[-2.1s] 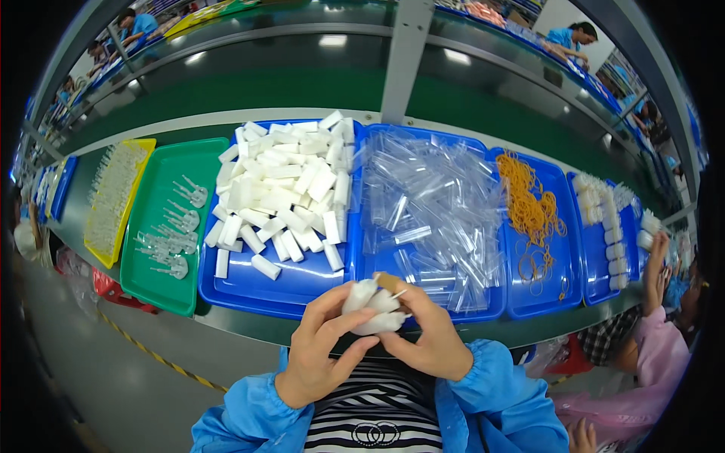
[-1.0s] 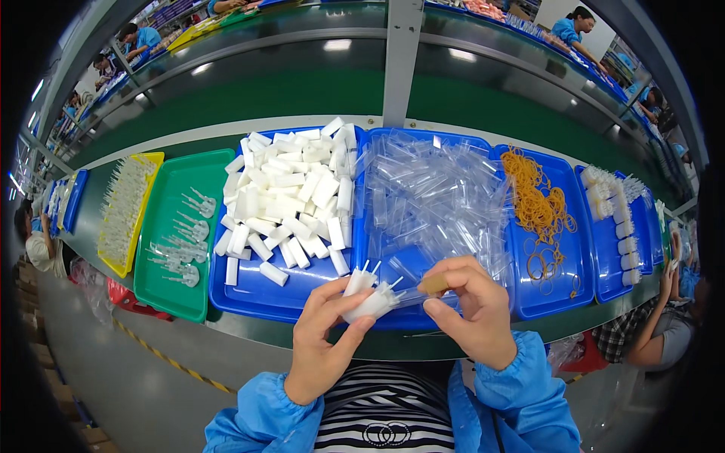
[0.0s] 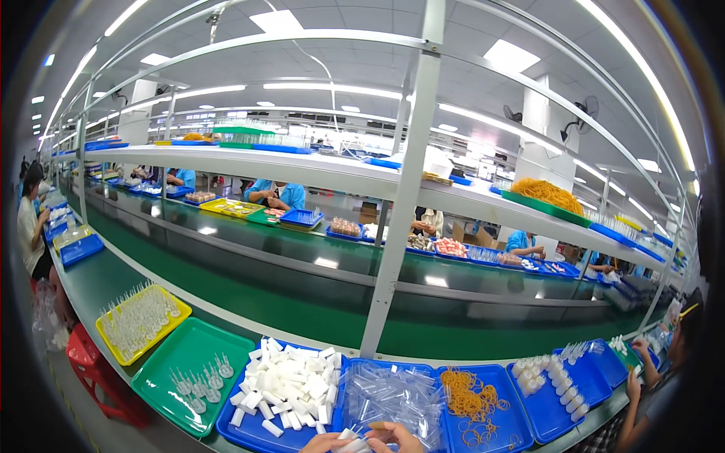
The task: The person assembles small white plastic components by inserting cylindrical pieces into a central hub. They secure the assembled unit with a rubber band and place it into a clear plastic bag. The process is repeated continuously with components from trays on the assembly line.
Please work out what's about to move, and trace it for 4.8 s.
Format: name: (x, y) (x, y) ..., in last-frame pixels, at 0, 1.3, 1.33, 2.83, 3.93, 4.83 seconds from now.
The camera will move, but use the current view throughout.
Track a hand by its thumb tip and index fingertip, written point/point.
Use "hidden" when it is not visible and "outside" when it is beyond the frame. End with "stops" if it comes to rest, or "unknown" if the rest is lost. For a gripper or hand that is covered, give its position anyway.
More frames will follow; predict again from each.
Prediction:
white plastic bundle on a pronged hub: (352, 443) outside outside outside outside outside
left hand: outside/(346, 443) outside outside outside outside outside
right hand: (372, 442)/(372, 426) outside outside/(359, 452) outside outside (369, 450)/(367, 434)

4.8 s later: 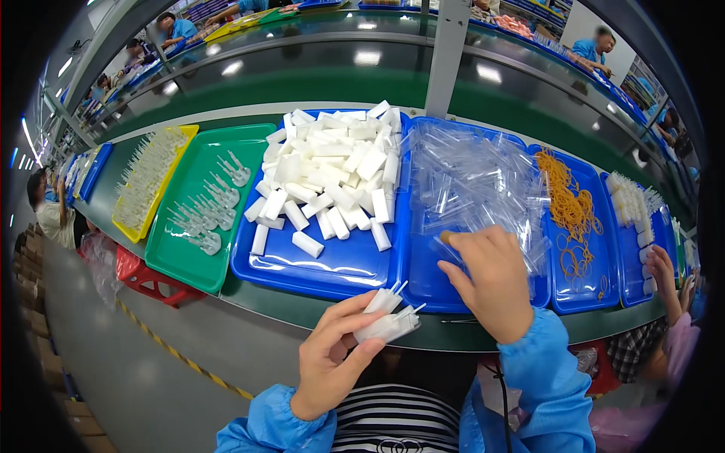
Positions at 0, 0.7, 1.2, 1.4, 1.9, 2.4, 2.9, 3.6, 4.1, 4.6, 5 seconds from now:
white plastic bundle on a pronged hub: (386, 318) (393, 317) (401, 325) (400, 323) (411, 331) (403, 334) (403, 323) (393, 316) (392, 303) (386, 305) (410, 305)
clear plastic sleeve: hidden (431, 303) (434, 317) (424, 326) (418, 342) hidden hidden hidden hidden hidden hidden
clear plastic sleeve: hidden hidden hidden hidden hidden hidden hidden (436, 270) (424, 292) (422, 298) (449, 302)
left hand: (380, 343)/(380, 313) (388, 337)/(389, 313) (395, 345)/(398, 321) (396, 343)/(398, 320) (390, 358)/(385, 336) (389, 358)/(393, 330) (392, 343)/(393, 317) (387, 337)/(387, 311) (375, 321)/(375, 301) (375, 319)/(378, 300) (397, 322)/(395, 303)
right hand: (448, 273)/(447, 244) (418, 311)/(437, 276) (416, 328)/(439, 299) (412, 335)/(435, 307) (405, 353)/(428, 323) (429, 357)/(438, 332) (457, 286)/(453, 268) (438, 281)/(439, 250) (414, 303)/(412, 269) (417, 313)/(409, 275) (435, 314)/(431, 285)

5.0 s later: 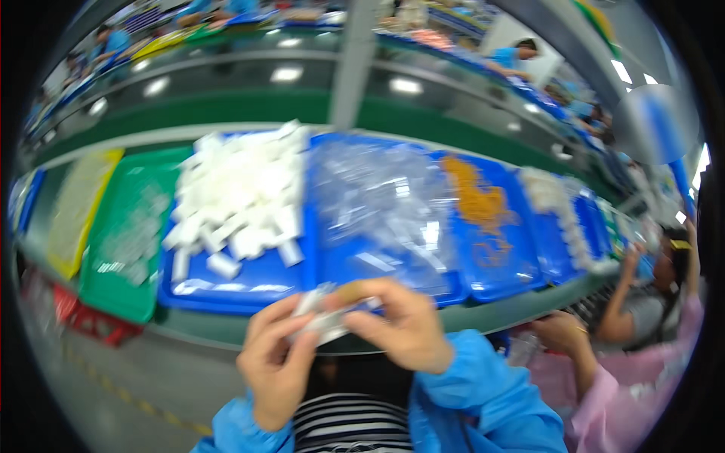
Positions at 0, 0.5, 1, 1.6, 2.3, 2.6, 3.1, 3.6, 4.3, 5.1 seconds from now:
white plastic bundle on a pronged hub: (321, 316) (323, 326) (323, 327) (334, 336) (288, 326) (304, 326) (320, 328) (308, 329) (320, 325) (337, 338)
clear plastic sleeve: (356, 308) (354, 318) (348, 324) (343, 344) hidden hidden hidden hidden hidden hidden
clear plastic sleeve: hidden hidden hidden hidden hidden (352, 273) (356, 312) (339, 326) (340, 314) hidden
left hand: (311, 334)/(305, 316) (324, 341)/(317, 323) (316, 357)/(301, 338) (328, 370)/(303, 344) (281, 348)/(271, 325) (302, 348)/(295, 324) (319, 347)/(314, 326) (311, 345)/(305, 327) (306, 349)/(301, 322) (333, 372)/(323, 334)
right hand: (344, 321)/(335, 295) (349, 331)/(346, 304) (359, 328)/(364, 292) (349, 359)/(353, 318) (334, 295)/(329, 282) (348, 277)/(354, 240) (345, 324)/(361, 289) (333, 336)/(340, 304) (339, 327)/(340, 296) (352, 361)/(354, 326)

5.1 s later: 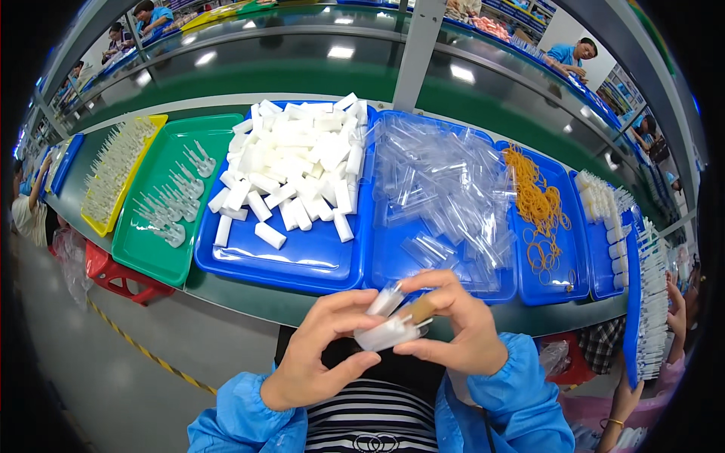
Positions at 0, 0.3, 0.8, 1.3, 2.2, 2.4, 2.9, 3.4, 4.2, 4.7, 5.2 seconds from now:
white plastic bundle on a pronged hub: (387, 322) (348, 310) (348, 306) (371, 294) (376, 312) (350, 296) (372, 295) (379, 320) (350, 351) (328, 338) (355, 336)
clear plastic sleeve: (421, 253) (421, 253) (432, 263) (407, 282) (406, 301) (370, 302) (377, 302) hidden hidden hidden hidden
left hand: (376, 356)/(374, 315) (347, 338)/(341, 301) (347, 327)/(342, 299) (361, 314)/(360, 295) (378, 325)/(372, 300) (364, 311)/(359, 284) (371, 324)/(359, 287) (347, 316)/(365, 289) (384, 376)/(381, 355) (382, 361)/(357, 346) (396, 346)/(381, 347)
right hand: (398, 347)/(407, 312) (429, 282)/(434, 258) (415, 263)/(412, 230) (403, 294)/(417, 250) (406, 295)/(407, 270) (385, 306)/(395, 262) (363, 323)/(373, 268) (382, 347)/(389, 285) (399, 361)/(387, 322) (498, 263)/(499, 247) (527, 243)/(531, 240)

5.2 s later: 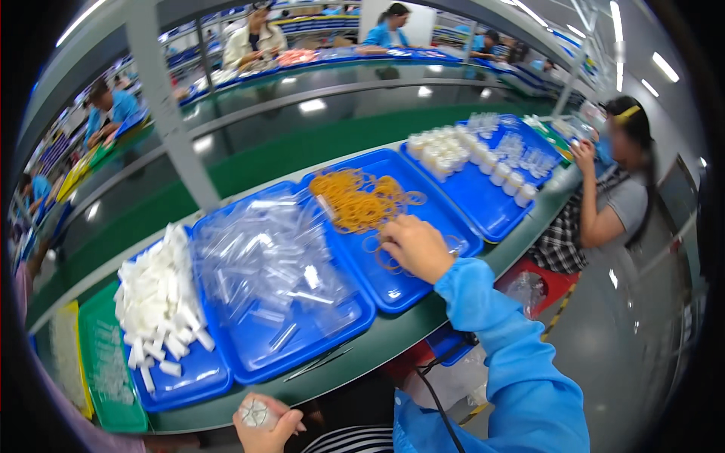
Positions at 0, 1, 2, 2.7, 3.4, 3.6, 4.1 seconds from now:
white plastic bundle on a pronged hub: (257, 414) (252, 387) (285, 415) (251, 412) (280, 404) (304, 403) (286, 392)
orange rubber band: (375, 242) (326, 359) hidden hidden hidden hidden hidden
left hand: (298, 408)/(285, 414) (284, 385)/(272, 382) (313, 416)/(261, 376) (255, 388)/(275, 389) (289, 395)/(215, 361) (321, 404)/(249, 361) (300, 404)/(298, 362)
right hand: (387, 246)/(391, 241) (292, 387)/(276, 351) (287, 408)/(258, 317) (303, 451)/(257, 376) (272, 407)/(278, 389) (279, 376)/(280, 373) (297, 411)/(274, 368)

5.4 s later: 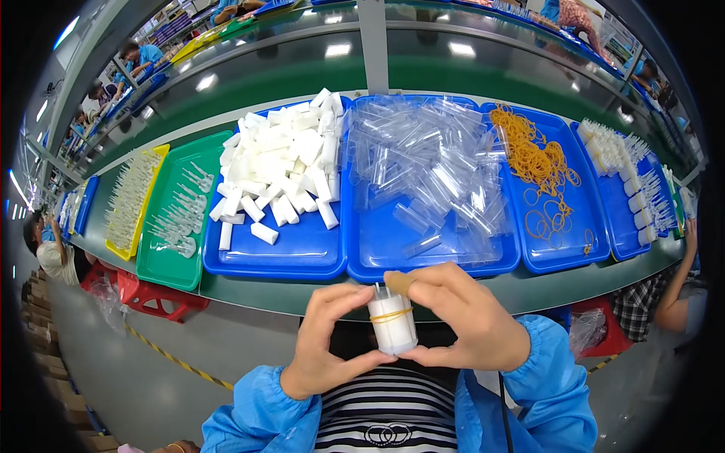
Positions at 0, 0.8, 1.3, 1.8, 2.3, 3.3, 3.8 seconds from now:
white plastic bundle on a pronged hub: (392, 322) (371, 324) hidden hidden hidden hidden hidden
orange rubber band: (391, 315) (368, 321) hidden hidden hidden hidden hidden
clear pronged plastic hub: (169, 232) (169, 232) (169, 232) (169, 232) (169, 232) (172, 251) (175, 271)
left hand: (387, 358)/(360, 285) (379, 356)/(352, 301) (408, 318)/(408, 277) (226, 265)/(212, 252) (170, 254)/(153, 236) (178, 261)/(172, 247) (187, 280)/(171, 269)
right hand: (408, 349)/(399, 282) (404, 369)/(400, 270) (624, 189)/(635, 182) (614, 183)/(621, 181) (623, 163)/(631, 151) (276, 253)/(263, 246) (279, 230)/(269, 225)

